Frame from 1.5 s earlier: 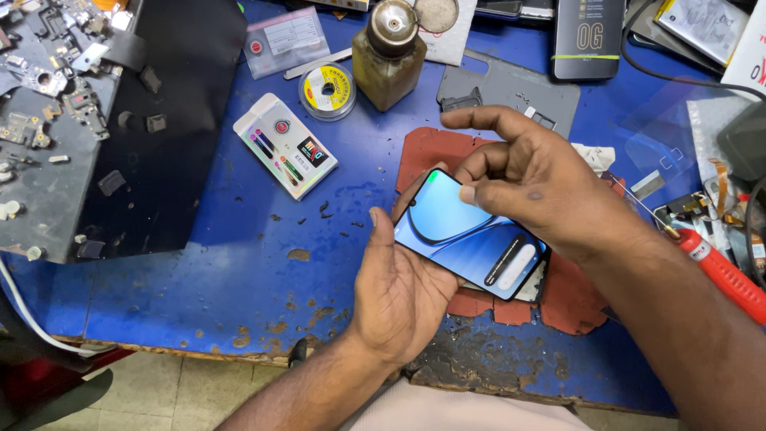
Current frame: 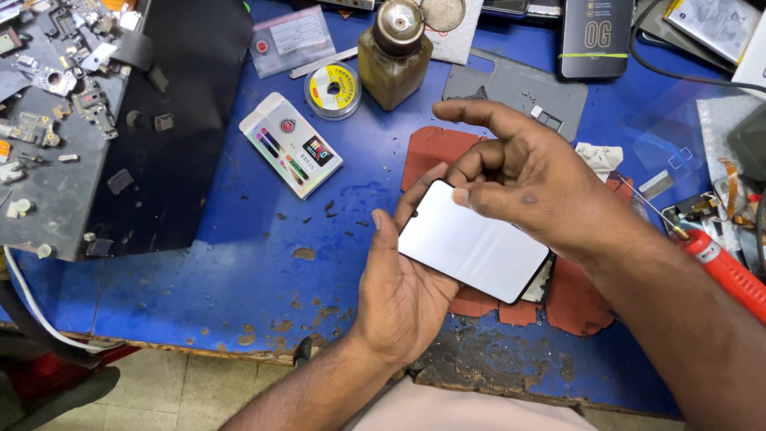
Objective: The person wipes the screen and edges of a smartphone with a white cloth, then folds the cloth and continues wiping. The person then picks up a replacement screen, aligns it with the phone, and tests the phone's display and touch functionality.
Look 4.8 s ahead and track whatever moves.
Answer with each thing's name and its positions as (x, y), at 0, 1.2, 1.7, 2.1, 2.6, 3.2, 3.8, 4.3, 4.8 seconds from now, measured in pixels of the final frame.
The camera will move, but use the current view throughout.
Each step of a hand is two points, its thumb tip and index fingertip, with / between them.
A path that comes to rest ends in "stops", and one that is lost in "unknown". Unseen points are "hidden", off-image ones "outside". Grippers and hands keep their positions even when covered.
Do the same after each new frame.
right hand: (459, 199)/(439, 112) (441, 186)/(424, 99) (434, 185)/(416, 103) (432, 187)/(411, 103) (435, 197)/(411, 109) (450, 213)/(418, 118) (452, 225)/(417, 127) (443, 230)/(409, 130) (437, 223)/(407, 126)

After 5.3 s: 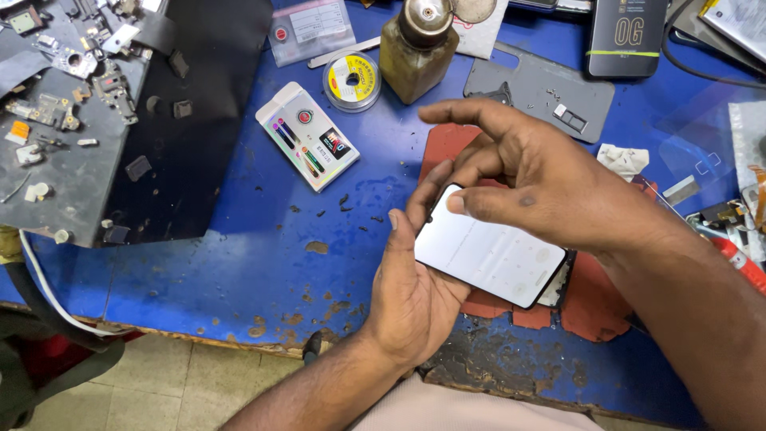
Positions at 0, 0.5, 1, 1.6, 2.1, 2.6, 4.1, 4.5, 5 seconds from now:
smartphone replacement screen: (490, 247) (492, 251) (467, 248) (462, 258) (456, 264) (461, 261) stops
phone body with white inner plate: (555, 289) (555, 289) (555, 289) (555, 289) (555, 289) (555, 289) (540, 299) stops
left hand: (383, 210)/(446, 167) (386, 211)/(448, 169) (361, 221)/(427, 176) (354, 232)/(422, 188) (346, 238)/(416, 197) (351, 234)/(421, 195) (390, 221)/(390, 235) (398, 228)/(386, 242) (396, 233)/(382, 251)
right hand: (453, 209)/(429, 119) (446, 208)/(416, 116) (493, 216)/(492, 199) (494, 219)/(493, 204) (497, 231)/(493, 217) (496, 231)/(496, 217) (482, 317)/(525, 208) stops

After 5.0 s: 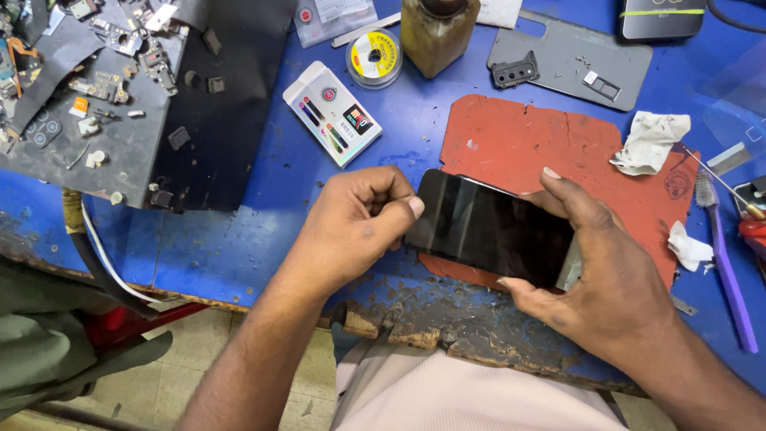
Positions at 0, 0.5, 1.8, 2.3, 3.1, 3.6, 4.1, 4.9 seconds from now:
phone body with white inner plate: (570, 268) (571, 268) (572, 265) (483, 188) stops
left hand: (419, 205)/(405, 223) (415, 215)/(404, 231) (407, 236)/(403, 250) (421, 221)/(398, 242) (418, 231)/(398, 250) (412, 239)/(400, 256) (414, 248)/(398, 262) (422, 238)/(404, 258)

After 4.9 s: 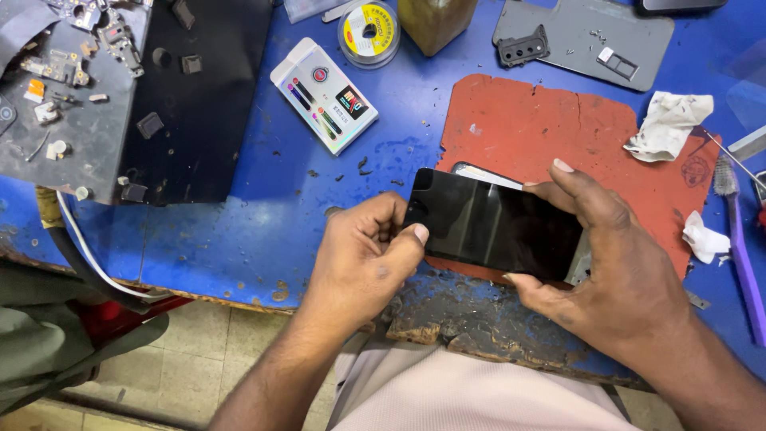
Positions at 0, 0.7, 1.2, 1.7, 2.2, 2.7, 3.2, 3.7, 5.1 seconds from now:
smartphone replacement screen: (493, 225) (491, 225) (489, 226) (493, 225) (490, 228) (494, 226) (499, 232) (520, 218) (490, 251)
phone body with white inner plate: (485, 176) (486, 176) (486, 176) (486, 174) (486, 179) (488, 176) (497, 182) (606, 241) (584, 229)
left hand: (421, 229)/(402, 250) (425, 238)/(432, 241) (434, 248)/(446, 239) (437, 243)/(441, 244) (439, 249)/(441, 251) (430, 241)/(428, 236) (440, 294)/(471, 163) (487, 268)/(507, 197) (497, 272)/(504, 190)
right hand: (511, 284)/(565, 169) (513, 283)/(564, 165) (512, 284)/(563, 169) (513, 282)/(565, 169) (511, 284)/(564, 171) (513, 286)/(566, 169) (524, 287)/(576, 157) (539, 278)/(598, 145) (541, 278)/(542, 165)

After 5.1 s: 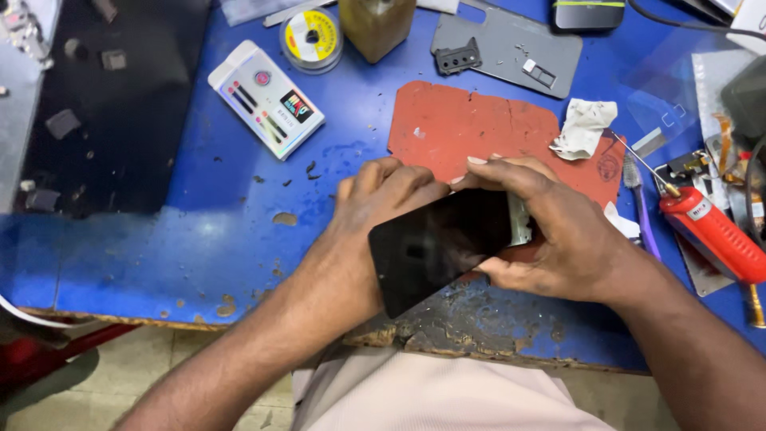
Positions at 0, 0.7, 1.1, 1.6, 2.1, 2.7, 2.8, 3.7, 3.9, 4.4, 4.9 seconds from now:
smartphone replacement screen: (438, 248) (436, 253) (439, 259) (460, 255) (572, 206) (581, 222) (583, 219) (607, 204) (612, 200) (440, 271) (426, 267)
phone body with white inner plate: (518, 220) (526, 218) (525, 218) (513, 206) (490, 221) (494, 226) (494, 226) (489, 227) (490, 228) (455, 214) (419, 200)
left hand: (445, 266)/(445, 186) (495, 232)/(498, 208) (501, 231)/(501, 210) (492, 198)/(503, 201) (485, 193)/(499, 196) (507, 195)/(497, 204) (508, 193)/(497, 203) (491, 201)/(490, 204) (495, 200)/(493, 204) (425, 176)/(443, 187) (382, 217)/(431, 241)
right hand: (486, 271)/(478, 164) (482, 267)/(495, 158) (484, 266)/(504, 160) (497, 268)/(523, 141) (533, 252)/(552, 111) (558, 217)/(539, 142) (554, 220)/(537, 144) (536, 255)/(536, 136) (534, 253)/(538, 135) (499, 257)/(467, 172) (488, 263)/(443, 177)

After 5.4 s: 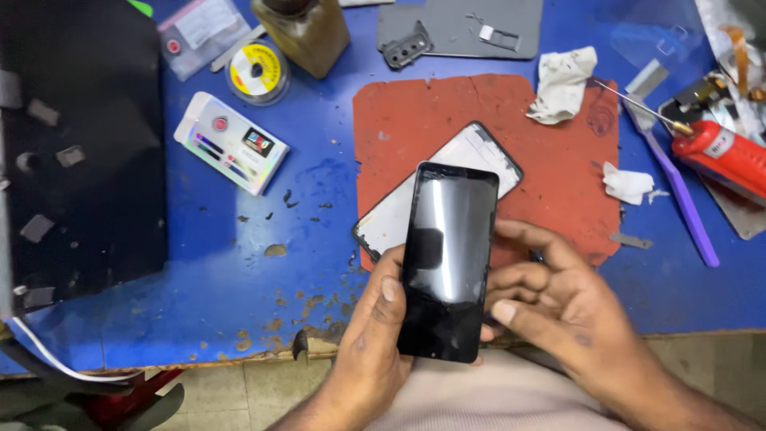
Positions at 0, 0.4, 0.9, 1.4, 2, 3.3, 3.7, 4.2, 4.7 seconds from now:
left hand: (384, 276)/(439, 251) (435, 323)/(431, 296) (439, 336)/(432, 326) (434, 307)/(418, 324) (444, 308)/(436, 316) (448, 301)/(431, 309) (448, 300)/(446, 299) (450, 303)/(445, 301) (448, 302)/(439, 306)
right hand: (508, 305)/(499, 233) (484, 320)/(476, 247) (483, 318)/(476, 270) (484, 313)/(474, 263) (477, 313)/(469, 259) (484, 297)/(485, 243) (487, 291)/(489, 239) (475, 298)/(482, 236) (477, 294)/(484, 228)

